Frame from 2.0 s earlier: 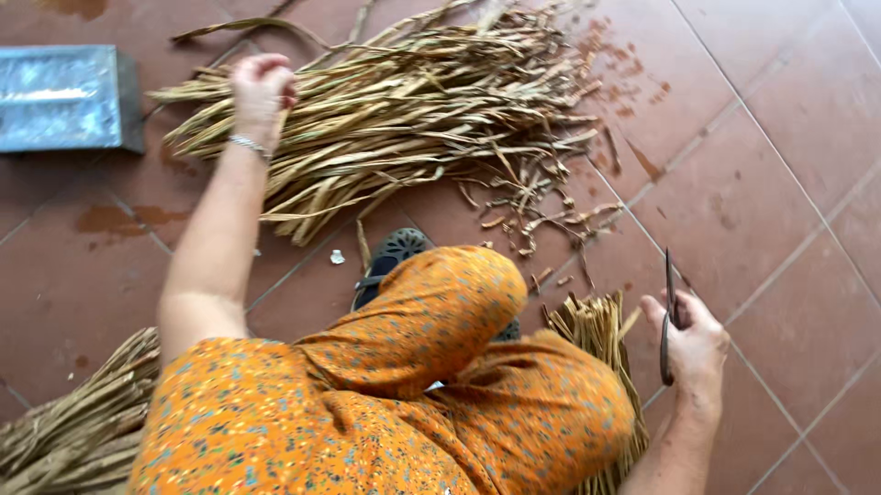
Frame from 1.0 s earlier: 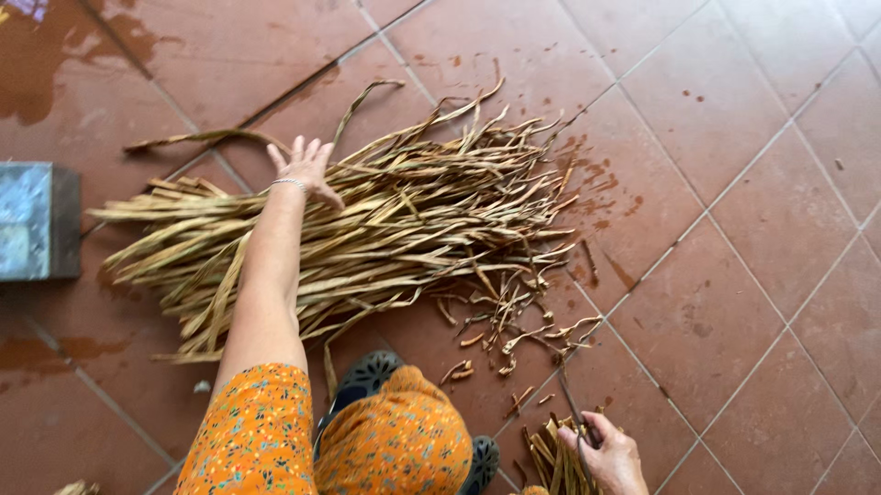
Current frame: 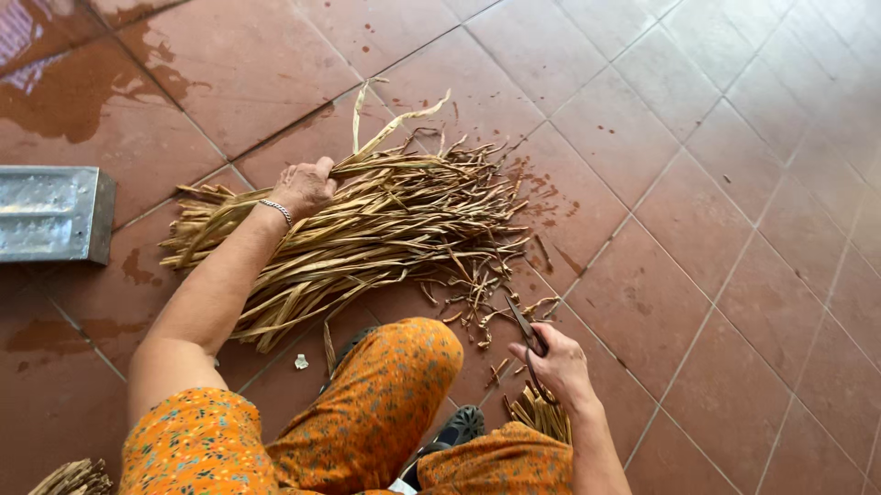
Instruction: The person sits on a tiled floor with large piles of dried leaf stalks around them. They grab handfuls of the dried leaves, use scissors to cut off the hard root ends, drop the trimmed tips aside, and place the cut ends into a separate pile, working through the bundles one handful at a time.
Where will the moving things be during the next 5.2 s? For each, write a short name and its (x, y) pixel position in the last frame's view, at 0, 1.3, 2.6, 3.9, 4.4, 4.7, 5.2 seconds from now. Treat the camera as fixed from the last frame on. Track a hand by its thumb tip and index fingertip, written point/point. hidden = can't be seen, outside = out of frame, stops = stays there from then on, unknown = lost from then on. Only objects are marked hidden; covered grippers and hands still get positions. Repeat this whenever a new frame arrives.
black metal scissors: (530, 337) (579, 411) (641, 467) (603, 453) (584, 457) (582, 449) (588, 437)
handful of dried leaf stalks: (324, 176) (561, 378) (522, 364) (500, 340) (507, 350) (514, 354) (525, 368)
left hand: (334, 181)/(328, 174) (572, 369)/(577, 357) (552, 369)/(549, 370) (540, 354)/(529, 352) (538, 362)/(534, 353) (534, 363)/(539, 355) (546, 381)/(544, 371)
right hand: (513, 348)/(530, 334) (554, 398)/(556, 388) (669, 490)/(635, 425) (609, 450)/(601, 409) (577, 449)/(593, 420) (585, 445)/(571, 433) (621, 446)/(566, 420)

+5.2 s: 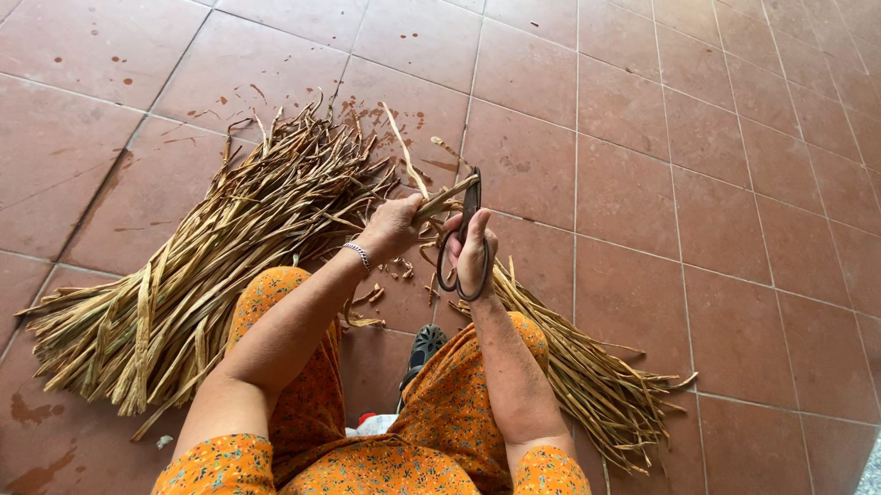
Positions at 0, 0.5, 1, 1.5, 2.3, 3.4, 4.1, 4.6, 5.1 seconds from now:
black metal scissors: (468, 227) (504, 214) (447, 242) (449, 225) (415, 259) (459, 222) (485, 223) (460, 220) (482, 221)
handful of dried leaf stalks: (406, 217) (395, 216) (391, 221) (387, 213) (339, 195) (329, 195) (328, 195) (328, 206) (326, 198)
left hand: (427, 215)/(422, 210) (417, 218)/(416, 221) (422, 222)/(419, 223) (418, 212)/(419, 209) (354, 157)/(358, 162) (341, 167)/(350, 166) (339, 174)/(350, 174) (344, 194)/(357, 192) (335, 179)/(348, 180)
right hand: (488, 213)/(451, 229) (520, 191)/(487, 203) (425, 226)/(446, 214) (457, 203)/(445, 222) (433, 241)/(396, 256) (479, 211)/(439, 217) (506, 209)/(464, 222) (479, 201)/(435, 214) (493, 214)/(458, 216)

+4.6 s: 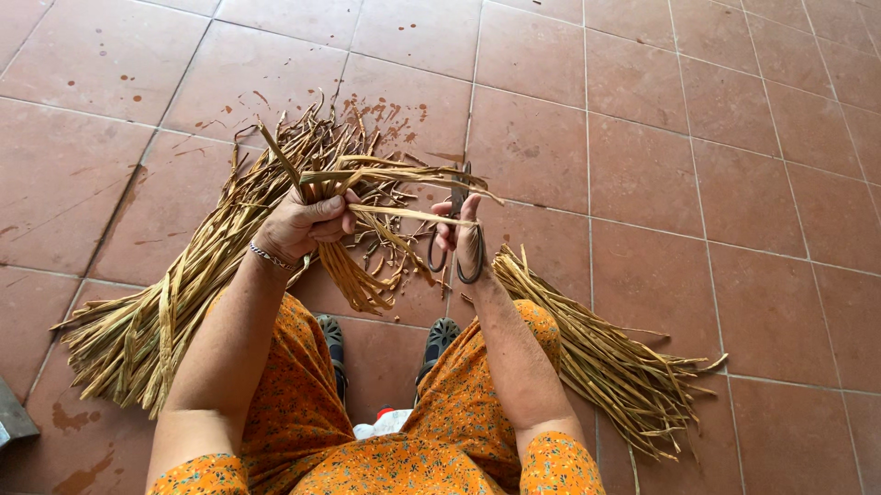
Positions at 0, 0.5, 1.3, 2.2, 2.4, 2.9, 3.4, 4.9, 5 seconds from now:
black metal scissors: (461, 217) (481, 218) (479, 224) (453, 225) (425, 230) (447, 203) (484, 196) (453, 218) (452, 221)
handful of dried leaf stalks: (322, 214) (319, 207) (325, 213) (305, 205) (293, 205) (268, 230) (269, 193) (435, 189) (422, 188)
left hand: (338, 200)/(350, 198) (327, 187)/(340, 186) (342, 196)/(355, 194) (309, 180)/(323, 177) (293, 188)/(309, 184) (253, 217)/(278, 214) (262, 160)/(274, 144) (386, 186)/(408, 193) (369, 161)/(387, 160)
right hand: (479, 197)/(436, 212) (491, 211)/(457, 214) (472, 213)/(467, 206) (471, 211)/(435, 227) (440, 206)/(403, 227) (470, 179)/(430, 199) (507, 175)/(470, 187) (464, 176)/(457, 186) (463, 183)/(455, 192)

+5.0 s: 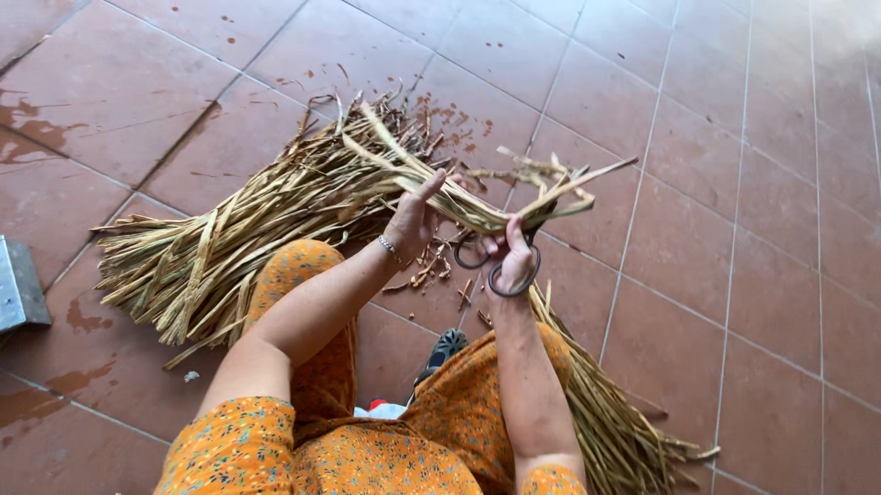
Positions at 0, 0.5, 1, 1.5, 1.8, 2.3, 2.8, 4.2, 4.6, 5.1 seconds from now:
black metal scissors: (498, 250) (473, 282) (419, 348) (529, 234) (513, 238) (562, 245) (554, 241) (530, 242) (536, 245) (575, 260)
handful of dried leaf stalks: (479, 212) (413, 167) (388, 135) (456, 218) (463, 223) (465, 237) (474, 246) (455, 245) (462, 246) (456, 256)
left hand: (438, 172)/(453, 175) (397, 110)/(407, 114) (417, 139)/(414, 135) (469, 240)/(470, 231) (478, 240)/(478, 235) (465, 248)/(467, 255) (468, 259)/(477, 240) (482, 242)/(487, 236) (480, 243)/(486, 236) (483, 267)/(482, 258)
right hand: (520, 218)/(509, 224) (486, 252)/(473, 263) (415, 367)/(416, 357) (501, 227)/(510, 218) (487, 227)/(490, 223) (550, 226)/(547, 220) (527, 228)/(530, 220) (489, 231)/(516, 219) (502, 233)/(521, 220) (543, 232)/(568, 232)

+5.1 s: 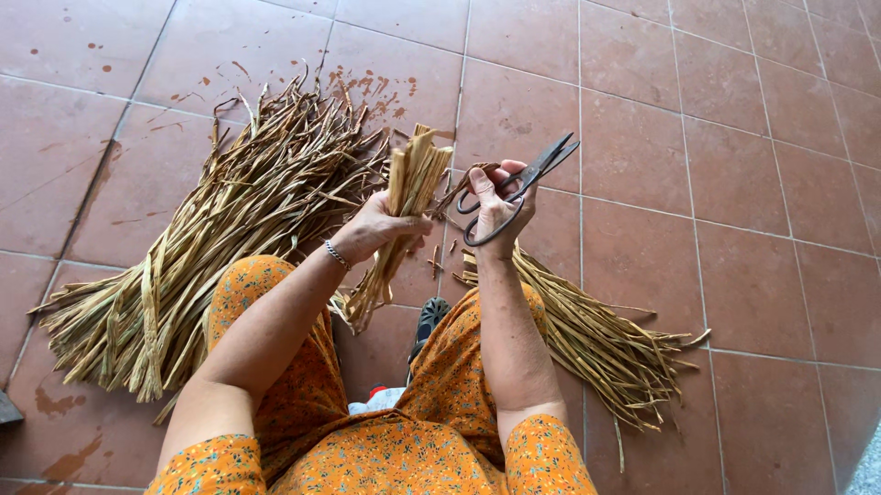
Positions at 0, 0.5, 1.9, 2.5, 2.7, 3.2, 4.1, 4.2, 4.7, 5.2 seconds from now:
black metal scissors: (518, 188) (467, 199) (457, 196) (476, 181) (475, 175) (468, 172) (483, 175) (487, 173) (460, 180) (444, 178)
handful of dried leaf stalks: (399, 220) (374, 197) (371, 194) (388, 201) (385, 199) (392, 201) (397, 210) (395, 210) (393, 200) (390, 197)
left hand: (429, 223)/(427, 214) (406, 187)/(404, 177) (398, 190)/(399, 185) (418, 201)/(419, 189) (415, 199)/(417, 193) (418, 195)/(421, 193) (421, 208)/(423, 207) (418, 208)/(423, 204) (414, 187)/(421, 196) (416, 183)/(419, 175)
right hand: (478, 170)/(503, 163) (462, 182)/(449, 181) (454, 180)/(441, 191) (440, 169)/(456, 166) (445, 169)/(456, 159) (439, 171)/(446, 158) (459, 165)/(459, 155) (456, 167)/(461, 153) (429, 178)/(440, 171) (413, 178)/(420, 168)

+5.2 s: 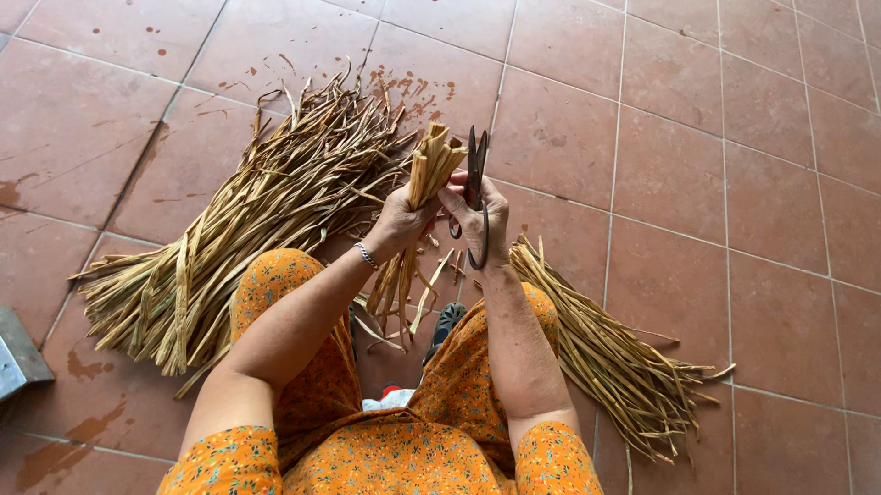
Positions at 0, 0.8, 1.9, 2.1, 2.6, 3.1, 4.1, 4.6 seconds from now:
black metal scissors: (475, 193) (483, 198) (508, 193) (521, 195) (465, 316) (676, 397) (689, 346) (645, 266)
handful of dried leaf stalks: (418, 206) (428, 207) (458, 204) (427, 171) hidden hidden (568, 313) hidden
left hand: (446, 195)/(450, 186) (446, 210)/(430, 191) (463, 222)/(454, 176) (434, 180)/(428, 178) unknown
right hand: (444, 189)/(451, 180) (443, 191)/(465, 184) (475, 188)/(479, 186) (499, 196)/(503, 180) (462, 315)/(454, 291) (646, 373)/(660, 366) (688, 342)/(682, 329) (644, 264)/(637, 257)

